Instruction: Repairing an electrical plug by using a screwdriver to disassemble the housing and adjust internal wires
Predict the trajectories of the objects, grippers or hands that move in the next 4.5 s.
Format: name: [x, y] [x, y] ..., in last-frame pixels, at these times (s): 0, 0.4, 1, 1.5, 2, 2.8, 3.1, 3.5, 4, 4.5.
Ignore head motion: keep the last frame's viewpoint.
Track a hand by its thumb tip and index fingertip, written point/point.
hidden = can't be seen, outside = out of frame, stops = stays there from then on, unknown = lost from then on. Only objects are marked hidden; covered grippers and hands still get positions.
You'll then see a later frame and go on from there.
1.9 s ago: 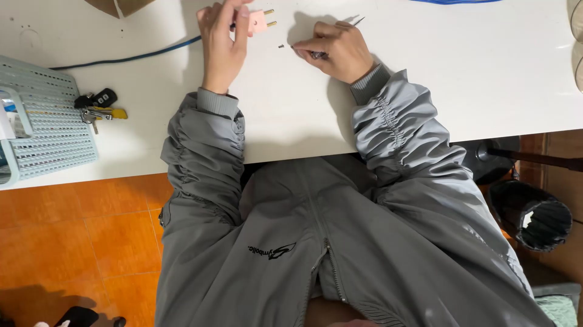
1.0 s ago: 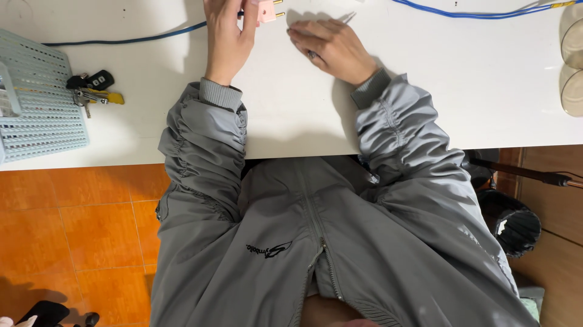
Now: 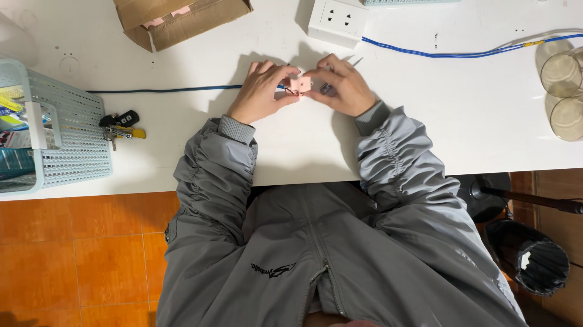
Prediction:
pink plug cover: [301, 84] [314, 71] [313, 72] hidden hidden hidden hidden hidden hidden hidden
clear-handled screwdriver: [339, 79] [353, 65] [347, 64] [331, 75] [327, 79] [326, 78] stops
left hand: [297, 100]/[296, 74] [302, 92]/[297, 83] [277, 71]/[275, 63] [292, 93]/[288, 87] [291, 101]/[291, 95] stops
right hand: [307, 94]/[305, 75] [328, 77]/[330, 46] [314, 74]/[313, 60] [299, 94]/[304, 80] [298, 93]/[304, 84] [299, 90]/[302, 82] stops

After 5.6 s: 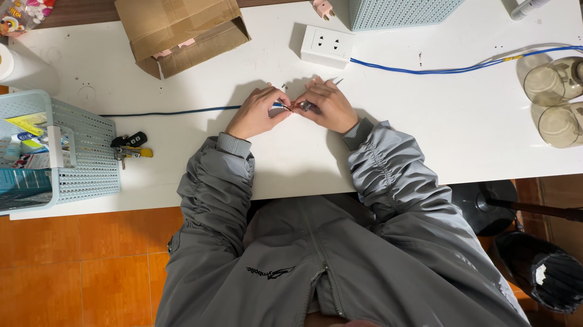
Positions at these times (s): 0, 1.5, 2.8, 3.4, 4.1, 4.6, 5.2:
clear-handled screwdriver: [321, 96] [321, 97] [320, 90] [323, 95] [325, 86] [328, 74] [320, 77]
left hand: [288, 114]/[291, 106] [286, 115]/[284, 99] [292, 112]/[284, 96] [288, 101]/[282, 94] [271, 97]/[269, 81] [300, 107]/[295, 100] [300, 110]/[297, 101]
right hand: [294, 109]/[297, 103] [296, 110]/[297, 106] [292, 102]/[300, 99] [296, 113]/[299, 98] [305, 96]/[303, 81] [316, 76]/[318, 60] [311, 81]/[315, 63]

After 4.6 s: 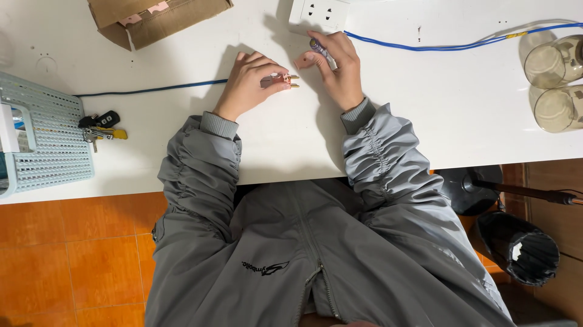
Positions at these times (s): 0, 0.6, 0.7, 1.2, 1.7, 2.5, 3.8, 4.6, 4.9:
pink plug cover: [303, 61] [303, 61] [303, 61] hidden hidden hidden [305, 68] [282, 84] [282, 84]
clear-handled screwdriver: [321, 50] [311, 53] [310, 56] [306, 57] [302, 59] [293, 70] [336, 66] [314, 72] [315, 73]
left hand: [290, 86]/[284, 78] [290, 90]/[286, 79] [290, 91]/[286, 80] [291, 89]/[283, 80] [292, 89]/[281, 80] [290, 89]/[275, 84] [261, 235]/[278, 213] [282, 181]/[290, 173] [289, 152]/[294, 147]
right hand: [308, 52]/[310, 33] [301, 58]/[306, 36] [301, 61]/[307, 36] [300, 60]/[309, 50] [299, 61]/[304, 37] [285, 72]/[284, 59] [310, 79]/[309, 60] [281, 92]/[287, 77] [292, 89]/[291, 75]

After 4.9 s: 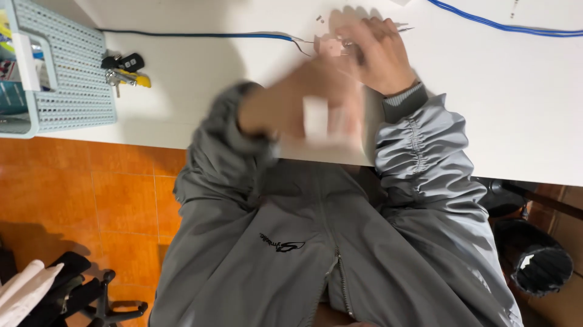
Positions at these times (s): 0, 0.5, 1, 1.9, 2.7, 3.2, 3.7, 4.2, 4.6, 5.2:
pink plug body with brass pins: [332, 48] [338, 45] [342, 41] outside outside outside outside outside outside outside
pink plug cover: [330, 45] [338, 42] [343, 39] outside outside outside outside outside outside outside
clear-handled screwdriver: [372, 37] [382, 33] [385, 29] [371, 18] [369, 13] [372, 12] [374, 14] outside [364, 9] [360, 14]
small screw: [319, 18] [319, 18] [319, 18] [319, 18] [332, 0] hidden hidden hidden hidden hidden
left hand: [335, 139]/[339, 131] [325, 15]/[317, 18] [346, 37]/[338, 34] outside [324, 6]/outside [326, 6]/[332, 1] [329, 7]/[333, 2] outside outside outside
right hand: [339, 53]/[342, 36] [344, 54]/[353, 30] [339, 47]/[354, 28] [332, 20]/[340, 5] [336, 5]/[340, 2] [339, 6]/[339, 4] [342, 7]/[345, 4] outside [364, 16]/outside [359, 17]/[362, 7]

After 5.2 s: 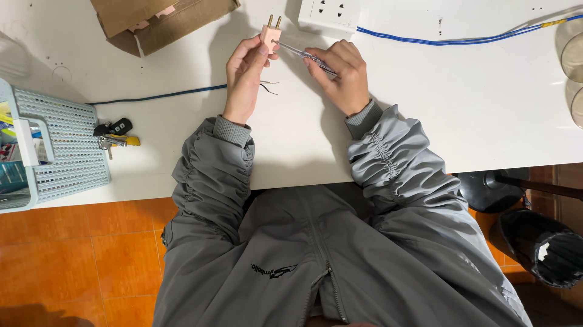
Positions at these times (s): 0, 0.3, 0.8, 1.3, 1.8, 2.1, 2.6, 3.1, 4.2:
left hand: [263, 49]/[267, 40] [272, 52]/[269, 46] [277, 55]/[272, 51] [276, 55]/[270, 52] [276, 56]/[271, 52] [275, 55]/[270, 52] [275, 55]/[269, 52] [275, 55]/[270, 51] [268, 54]/[266, 51]
right hand: [307, 60]/[308, 52] [313, 55]/[310, 44] [312, 54]/[310, 48] [308, 58]/[317, 53] [311, 57]/[315, 53] [302, 66]/[313, 44] [309, 58]/[316, 52] [311, 59]/[316, 55] [304, 64]/[298, 73]

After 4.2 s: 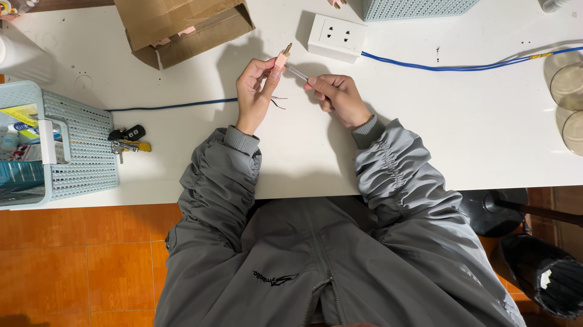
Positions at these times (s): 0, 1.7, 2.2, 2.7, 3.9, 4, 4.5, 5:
clear-handled screwdriver: [308, 80] hidden [321, 78] [321, 78] [353, 53] [346, 62] [343, 68] [331, 76]
pink two-pin plug: [337, 3] hidden hidden hidden [294, 75] [297, 78] [298, 84] [302, 88]
left hand: [278, 70]/[276, 67] [230, 56]/[215, 43] [236, 54]/[224, 41] [265, 61]/[265, 52] [302, 85]/[296, 60] [305, 86]/[300, 65] [301, 83]/[306, 71] [312, 99]/[310, 74]

